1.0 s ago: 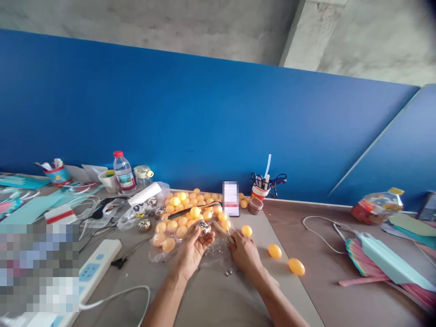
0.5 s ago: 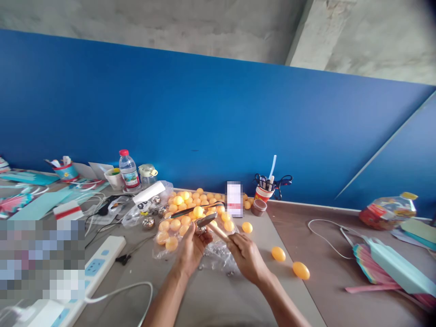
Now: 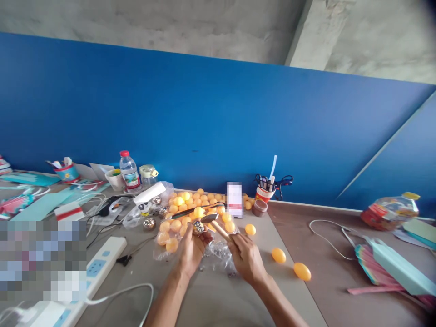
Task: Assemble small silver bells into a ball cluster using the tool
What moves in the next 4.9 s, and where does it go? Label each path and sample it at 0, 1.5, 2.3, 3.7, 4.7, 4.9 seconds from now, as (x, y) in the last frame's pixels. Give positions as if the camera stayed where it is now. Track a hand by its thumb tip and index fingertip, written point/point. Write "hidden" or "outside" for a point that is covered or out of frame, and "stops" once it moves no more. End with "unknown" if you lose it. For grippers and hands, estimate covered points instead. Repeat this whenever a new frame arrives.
silver bell ball cluster: (198, 227) (202, 224) (202, 224) (215, 232) (217, 236) (217, 236)
wooden-handled hammer: (230, 240) (258, 258) stops
left hand: (193, 219)/(199, 223) (201, 224)/(200, 222) (203, 225)/(201, 220) (213, 233)/(214, 225) (217, 236)/(217, 230) (217, 237)/(217, 230)
right hand: (230, 239)/(228, 246) (210, 270)/(208, 270) (218, 255)/(216, 259) (225, 239)/(224, 241) (223, 239)/(224, 244) (223, 240)/(224, 244)

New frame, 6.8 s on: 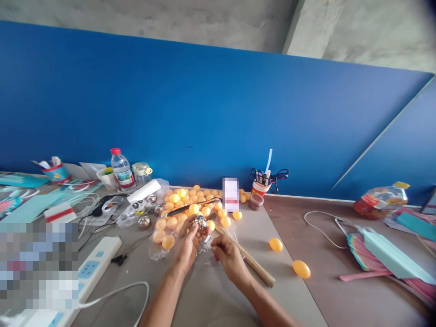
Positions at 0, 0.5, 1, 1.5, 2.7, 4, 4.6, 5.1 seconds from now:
silver bell ball cluster: (201, 223) (199, 222) (201, 225) (202, 226) (212, 231) (214, 233) stops
left hand: (198, 221)/(197, 214) (197, 221)/(196, 217) (200, 222)/(199, 220) (200, 222)/(199, 219) (211, 230)/(211, 224) (218, 236)/(215, 229) stops
right hand: (212, 248)/(213, 249) (220, 268)/(217, 269) (229, 271)/(229, 267) (224, 262)/(220, 262) (219, 241)/(221, 240) stops

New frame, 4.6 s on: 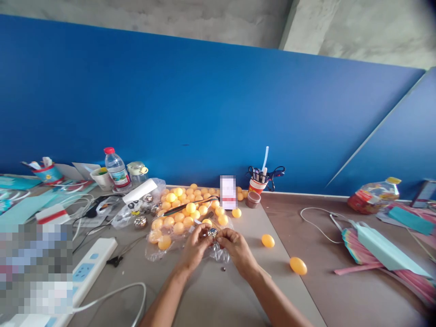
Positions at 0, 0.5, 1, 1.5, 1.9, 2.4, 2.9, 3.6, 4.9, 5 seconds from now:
silver bell ball cluster: (212, 233) (211, 233) (212, 233) (211, 233) (212, 233) (214, 232) (201, 226) (207, 227) (214, 233) (214, 234)
small silver bell: (223, 269) (223, 269) (223, 269) (223, 269) (223, 269) (223, 269) (222, 252) (220, 232) hidden hidden
left hand: (214, 234)/(212, 229) (213, 235)/(212, 228) (214, 235)/(213, 230) (214, 236)/(213, 230) (216, 237)/(213, 231) (211, 231)/(211, 226) (201, 224)/(199, 218) (205, 228)/(205, 220) (216, 237)/(215, 228) (216, 238)/(215, 228)
right hand: (218, 240)/(218, 241) (219, 241)/(218, 242) (217, 239)/(220, 242) (217, 239)/(220, 242) (216, 238)/(221, 241) (218, 236)/(223, 240) (231, 276)/(225, 274) (223, 236)/(223, 238) stops

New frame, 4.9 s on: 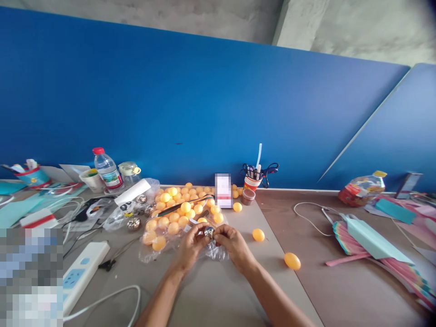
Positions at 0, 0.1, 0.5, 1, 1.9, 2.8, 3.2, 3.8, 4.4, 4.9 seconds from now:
silver bell ball cluster: (208, 233) (209, 233) (209, 234) (209, 232) (197, 226) (193, 222) (189, 224) (185, 226) (185, 229) (182, 229)
wooden-handled hammer: hidden hidden hidden hidden (231, 244) (226, 230) (220, 237) (216, 239) stops
left hand: (211, 236)/(210, 227) (211, 237)/(210, 227) (212, 238)/(211, 228) (208, 233)/(208, 224) (193, 223)/(196, 222) (190, 220)/(192, 221) (185, 219)/(190, 222) (181, 220)/(188, 222) stops
right hand: (215, 237)/(215, 237) (215, 237)/(215, 237) (214, 238)/(217, 239) (218, 229)/(224, 235) (227, 232)/(227, 238) (219, 231)/(224, 232) (214, 238)/(221, 242) (212, 241)/(217, 245) stops

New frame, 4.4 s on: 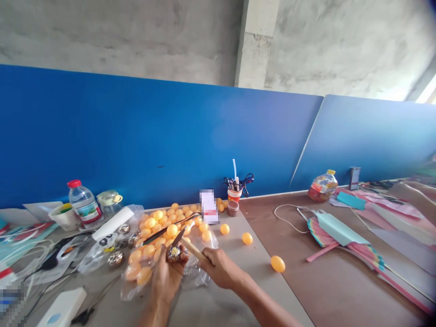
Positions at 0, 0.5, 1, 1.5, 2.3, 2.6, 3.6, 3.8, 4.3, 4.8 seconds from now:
silver bell ball cluster: (173, 253) (170, 254) (167, 257) (169, 256) (168, 249) (173, 247) (174, 246) (174, 246) (191, 264) (188, 256)
wooden-handled hammer: (203, 259) (201, 263) (195, 276) (202, 260) (211, 247) (218, 245) (232, 254) stops
left hand: (169, 243)/(176, 244) (167, 245)/(173, 244) (165, 246)/(168, 245) (168, 246)/(170, 244) (162, 244)/(168, 236) (170, 248)/(170, 232) (172, 242)/(176, 245) (172, 243)/(176, 245) (188, 260)/(193, 253) unknown
right hand: (202, 262)/(208, 267) (201, 260)/(205, 266) (199, 269)/(204, 272) (202, 268)/(208, 272) (214, 257)/(212, 253) (217, 253)/(215, 251) (194, 278)/(190, 275) (190, 287)/(186, 268) (208, 258)/(200, 256) (194, 281)/(186, 276)

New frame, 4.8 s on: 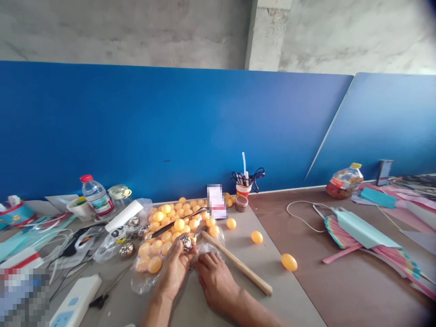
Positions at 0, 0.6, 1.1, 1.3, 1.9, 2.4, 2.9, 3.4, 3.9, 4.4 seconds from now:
silver bell ball cluster: (194, 253) (191, 245) (195, 247) (198, 248) (204, 248) (204, 247) (204, 248) (206, 251) (197, 243) (194, 243)
right hand: (202, 276)/(194, 271) (207, 266)/(204, 271) (213, 252)/(215, 254) (212, 248)/(215, 255) (210, 254)/(212, 257) (209, 255)/(212, 256) (210, 254)/(213, 256) (210, 255)/(216, 257) (213, 258)/(213, 259) (211, 276)/(205, 275)

